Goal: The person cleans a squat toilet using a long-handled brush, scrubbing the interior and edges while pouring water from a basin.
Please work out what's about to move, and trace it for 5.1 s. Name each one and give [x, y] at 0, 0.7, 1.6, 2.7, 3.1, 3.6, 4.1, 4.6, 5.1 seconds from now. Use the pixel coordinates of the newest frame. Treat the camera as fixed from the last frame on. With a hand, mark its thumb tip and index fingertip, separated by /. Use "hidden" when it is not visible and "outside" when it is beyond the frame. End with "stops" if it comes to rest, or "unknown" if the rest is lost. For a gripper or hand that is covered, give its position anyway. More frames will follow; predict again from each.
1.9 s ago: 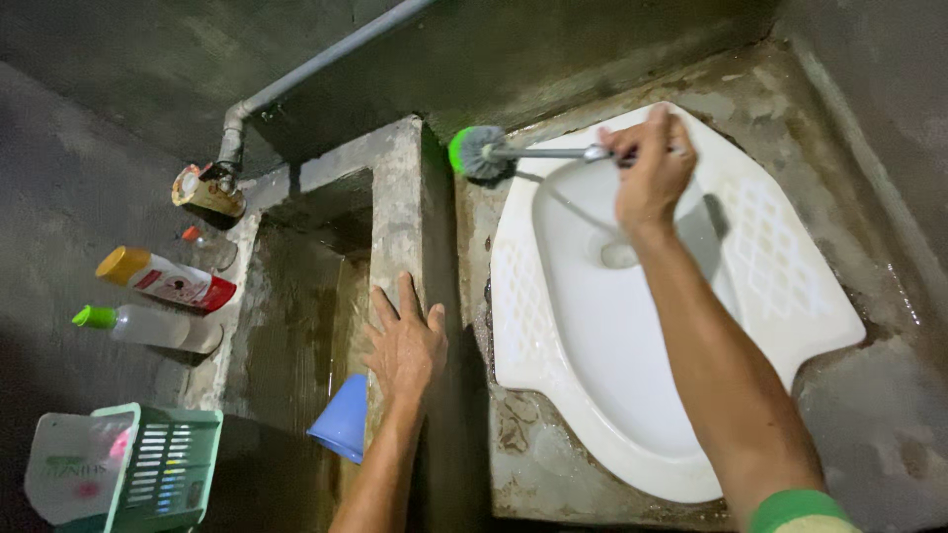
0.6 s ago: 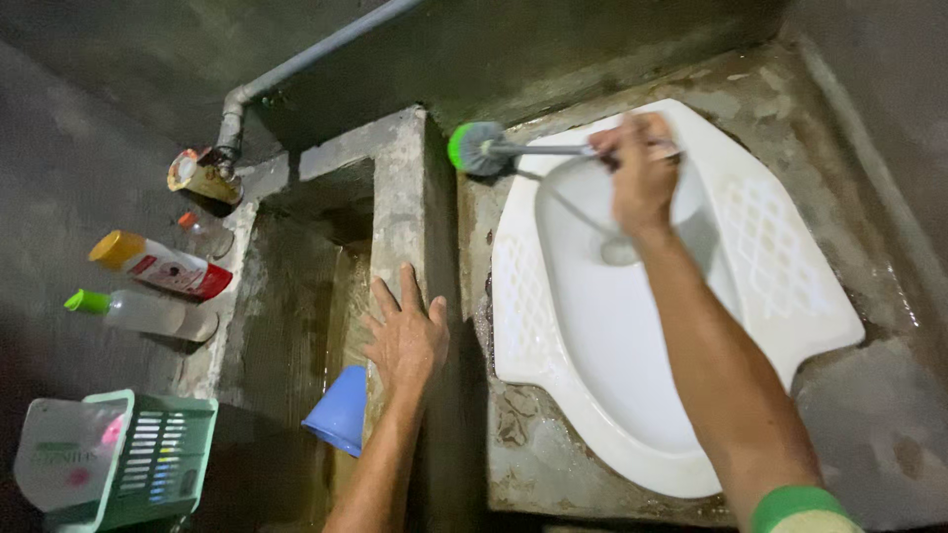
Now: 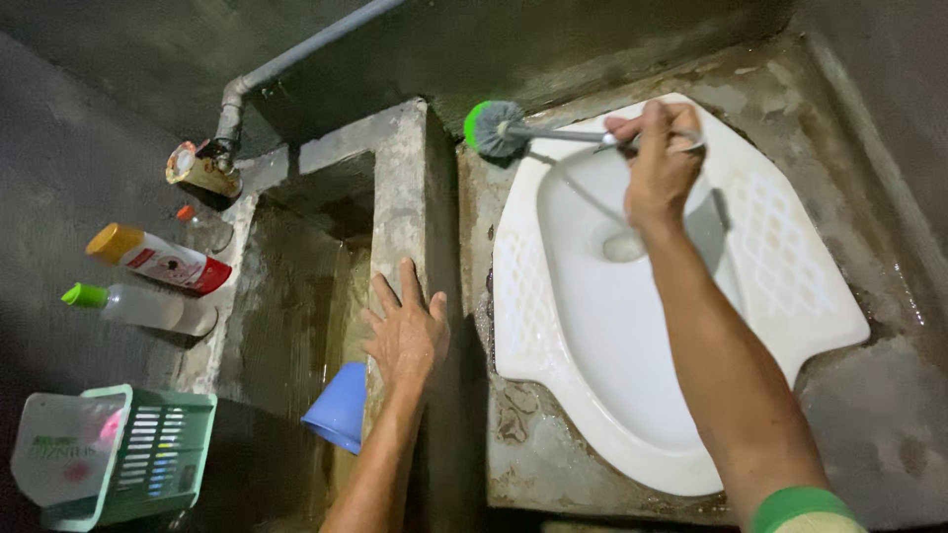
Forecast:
gray and green toilet brush: [566, 135] [546, 148] [564, 141] [533, 149] [543, 147] [534, 147] [537, 145] [555, 144] [568, 135]
right hand: [656, 104]/[648, 117] [628, 116]/[623, 127] [654, 107]/[648, 121] [598, 133]/[595, 143] [615, 128]/[610, 137] [595, 133]/[590, 145] [597, 129]/[592, 141] [634, 115]/[626, 127] [654, 110]/[647, 122]

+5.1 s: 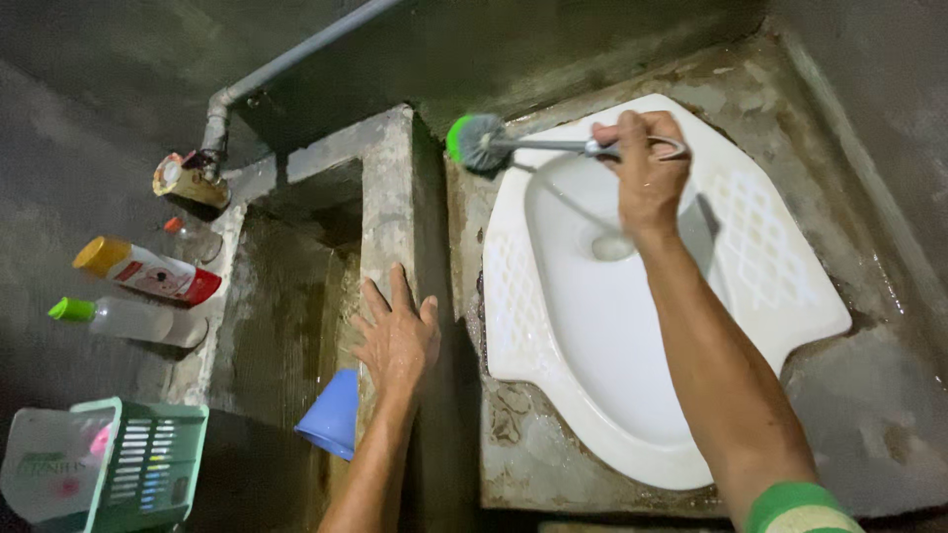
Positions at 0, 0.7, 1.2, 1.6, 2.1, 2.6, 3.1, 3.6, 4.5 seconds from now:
gray and green toilet brush: [548, 144] [512, 161] [520, 153] [516, 154] [533, 149] [548, 146] [552, 143] [542, 148] [544, 148]
right hand: [630, 118]/[624, 129] [562, 150]/[559, 161] [579, 137]/[574, 146] [571, 145]/[569, 154] [599, 130]/[589, 139] [625, 121]/[618, 132] [629, 124]/[620, 134] [608, 130]/[601, 140] [614, 130]/[607, 137]

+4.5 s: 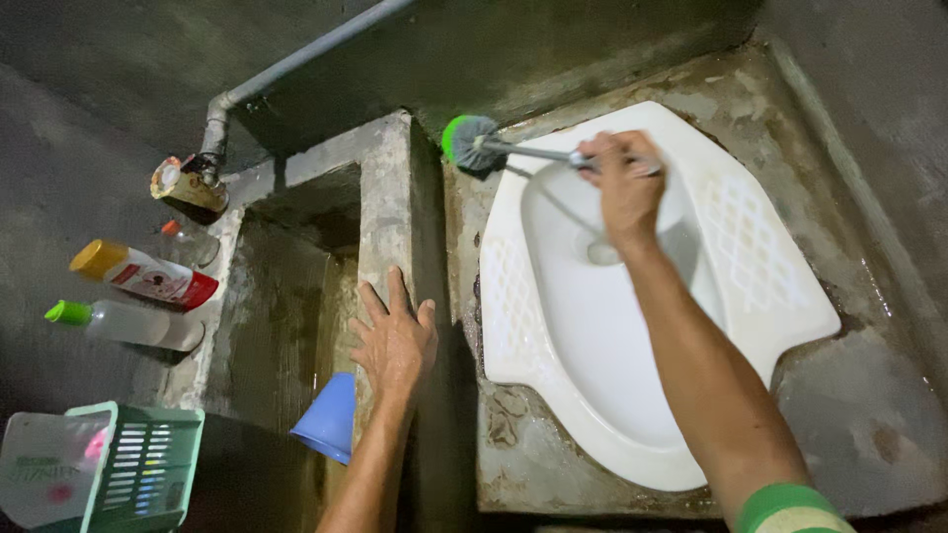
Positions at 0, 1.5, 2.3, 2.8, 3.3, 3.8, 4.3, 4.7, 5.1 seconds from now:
gray and green toilet brush: [536, 152] [557, 142] [557, 146] [527, 152] [525, 149] [537, 150] [561, 141] [547, 148] [529, 152]
right hand: [604, 134]/[598, 141] [629, 113]/[621, 120] [618, 130]/[613, 140] [591, 138]/[585, 146] [583, 139]/[577, 146] [599, 133]/[593, 140] [640, 123]/[632, 131] [619, 123]/[610, 132] [590, 138]/[582, 143]

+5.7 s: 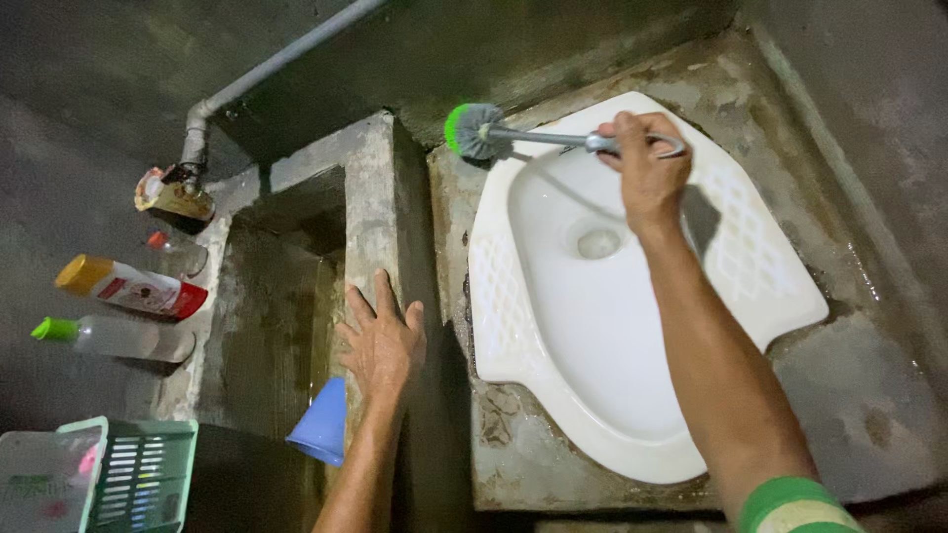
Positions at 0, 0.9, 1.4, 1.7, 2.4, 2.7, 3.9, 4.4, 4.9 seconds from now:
gray and green toilet brush: [550, 138] [546, 139] [542, 141] [512, 151] [508, 157] [540, 143] [489, 159] [492, 157] [509, 151]
right hand: [624, 117]/[617, 127] [622, 120]/[612, 131] [612, 122]/[605, 135] [573, 134]/[565, 142] [567, 140]/[560, 150] [602, 118]/[595, 132] [542, 150]/[537, 159] [545, 147]/[538, 156] [563, 139]/[554, 149]

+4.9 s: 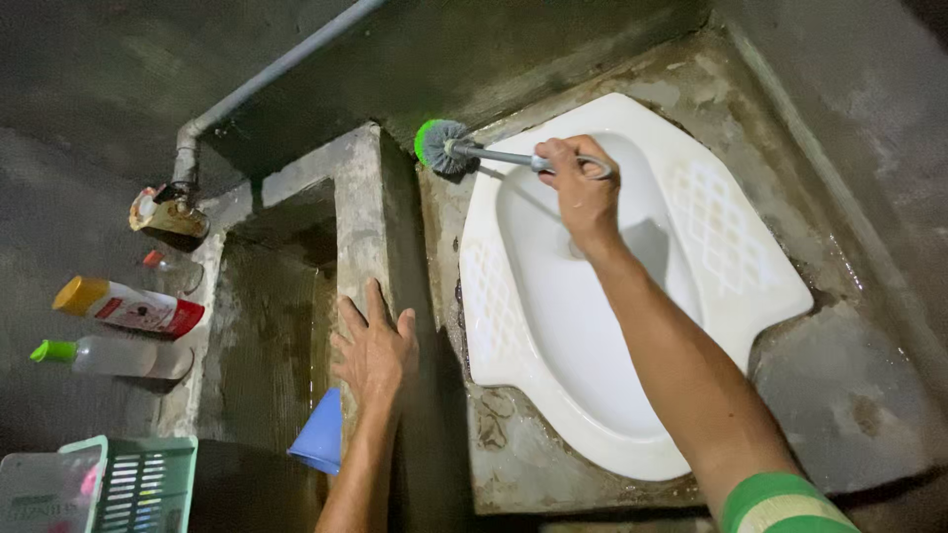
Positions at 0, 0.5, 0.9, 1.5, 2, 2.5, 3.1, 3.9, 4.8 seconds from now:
gray and green toilet brush: [501, 155] [524, 150] [533, 146] [502, 159] [484, 165] [480, 166] [509, 158] [449, 215] [440, 279]
left hand: [409, 311]/[368, 281] [410, 312]/[367, 280] [411, 309]/[368, 277] [412, 311]/[370, 281] [411, 310]/[370, 279] [412, 312]/[370, 282] [413, 310]/[371, 279] [414, 311]/[374, 278] [428, 311]/[384, 280]
right hand: [553, 144]/[545, 153] [582, 126]/[575, 136] [600, 124]/[592, 140] [555, 146]/[548, 155] [540, 153]/[535, 162] [532, 156]/[529, 164] [561, 144]/[555, 153] [477, 251]/[476, 240] [478, 312]/[477, 296]

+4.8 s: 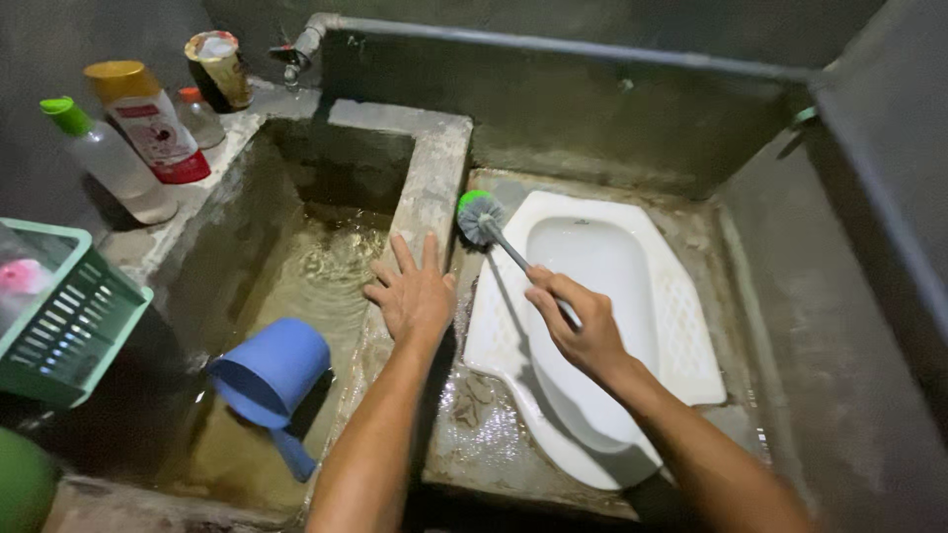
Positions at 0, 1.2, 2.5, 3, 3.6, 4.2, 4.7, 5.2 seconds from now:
gray and green toilet brush: [511, 252] [504, 222] [561, 197] [583, 199] [581, 194] [568, 184] [575, 184] [585, 192]
left hand: [450, 279]/[426, 234] [447, 304]/[422, 255] [444, 297]/[419, 249] [441, 296]/[416, 248] [436, 291]/[411, 244] [440, 294]/[412, 246] [440, 290]/[413, 242] [435, 295]/[406, 250]
right hand: [531, 292]/[531, 280] [520, 256]/[522, 242] [582, 226]/[578, 223] [624, 217]/[617, 222] [627, 215]/[621, 215] [605, 200]/[598, 202] [610, 195]/[603, 200] [622, 195]/[614, 199]

